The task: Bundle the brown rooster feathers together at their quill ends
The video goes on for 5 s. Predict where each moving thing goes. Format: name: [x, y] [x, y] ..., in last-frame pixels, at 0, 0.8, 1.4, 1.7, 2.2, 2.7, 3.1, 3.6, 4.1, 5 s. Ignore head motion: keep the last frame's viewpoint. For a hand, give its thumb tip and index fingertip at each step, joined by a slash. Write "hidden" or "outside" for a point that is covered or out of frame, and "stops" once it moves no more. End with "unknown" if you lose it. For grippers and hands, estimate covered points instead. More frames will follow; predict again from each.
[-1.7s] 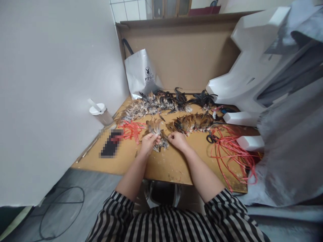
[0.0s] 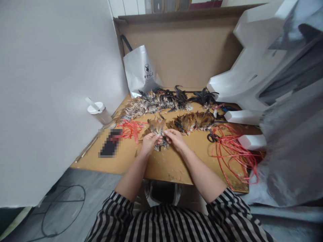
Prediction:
bunch of brown rooster feathers: [157, 126] [157, 126] [159, 127] [160, 128] [159, 128] [159, 129] [159, 129] [152, 127] [146, 128] [150, 128]
left hand: [161, 135]/[160, 136] [160, 134]/[160, 136] [162, 136]/[161, 137] [162, 136]/[162, 137] [163, 137]/[163, 137] [163, 137]/[163, 139] [165, 139]/[165, 141] [159, 135]/[160, 136] [155, 135]/[155, 135] [157, 136]/[158, 136]
right hand: [165, 131]/[165, 134] [164, 134]/[165, 136] [163, 135]/[164, 137] [164, 134]/[166, 135] [164, 133]/[165, 135] [162, 134]/[163, 135] [163, 136]/[164, 138] [171, 128]/[170, 128] [169, 139]/[171, 138] [161, 136]/[161, 136]

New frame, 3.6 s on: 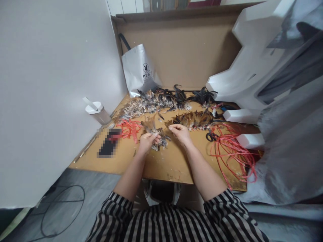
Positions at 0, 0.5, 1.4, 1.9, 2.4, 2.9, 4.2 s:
right hand: [170, 128]/[169, 127] [168, 138]/[169, 138] [160, 135]/[159, 135] [157, 137]/[158, 139] [158, 138]/[159, 138] [160, 139]/[160, 139] [170, 136]/[170, 139]

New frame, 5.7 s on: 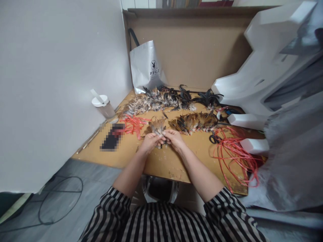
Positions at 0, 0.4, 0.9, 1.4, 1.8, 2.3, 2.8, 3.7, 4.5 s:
right hand: [163, 133]/[163, 134] [163, 132]/[165, 133] [171, 130]/[171, 130] unknown

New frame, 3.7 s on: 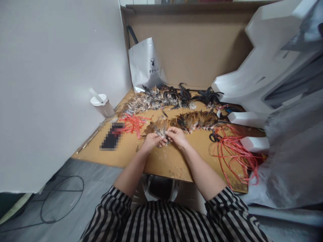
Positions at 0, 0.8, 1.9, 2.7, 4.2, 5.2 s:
right hand: [165, 132]/[168, 134] [173, 127]/[172, 128] [175, 125]/[177, 127] [166, 131]/[168, 133] [163, 137]/[167, 139] [163, 135]/[168, 139]

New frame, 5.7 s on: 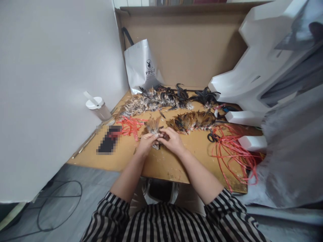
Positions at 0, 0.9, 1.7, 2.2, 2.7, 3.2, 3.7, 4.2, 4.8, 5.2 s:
bunch of brown rooster feathers: [152, 127] [145, 124] [146, 126] [147, 126] [147, 127] [152, 128] [156, 130] [153, 130] [155, 132] [155, 132]
left hand: [158, 136]/[160, 136] [149, 131]/[149, 130] [150, 132]/[151, 131] [152, 133]/[153, 132] [152, 133]/[153, 131] [157, 136]/[159, 136] [160, 139]/[162, 138] [157, 138]/[159, 137] [158, 139]/[161, 138] [160, 140]/[161, 141]
right hand: [159, 138]/[159, 132] [171, 130]/[170, 131] [163, 138]/[163, 140] [160, 137]/[164, 142] [164, 138]/[164, 138] [166, 130]/[166, 131] [165, 130]/[165, 131] [162, 133]/[162, 135] [164, 134]/[163, 134] [161, 135]/[161, 135]

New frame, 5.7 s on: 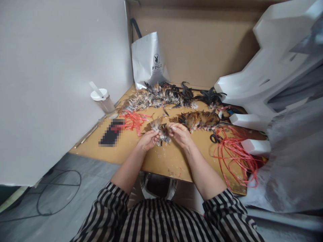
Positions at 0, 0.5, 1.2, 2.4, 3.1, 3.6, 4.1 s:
left hand: [159, 132]/[159, 133] [163, 134]/[164, 136] [165, 134]/[164, 137] [165, 135]/[166, 139] [161, 131]/[162, 131] stops
right hand: [172, 129]/[172, 129] [165, 132]/[165, 132] [164, 132]/[166, 132] [165, 131]/[167, 134] [170, 135]/[170, 136] [167, 137]/[166, 137] [167, 135]/[168, 133]

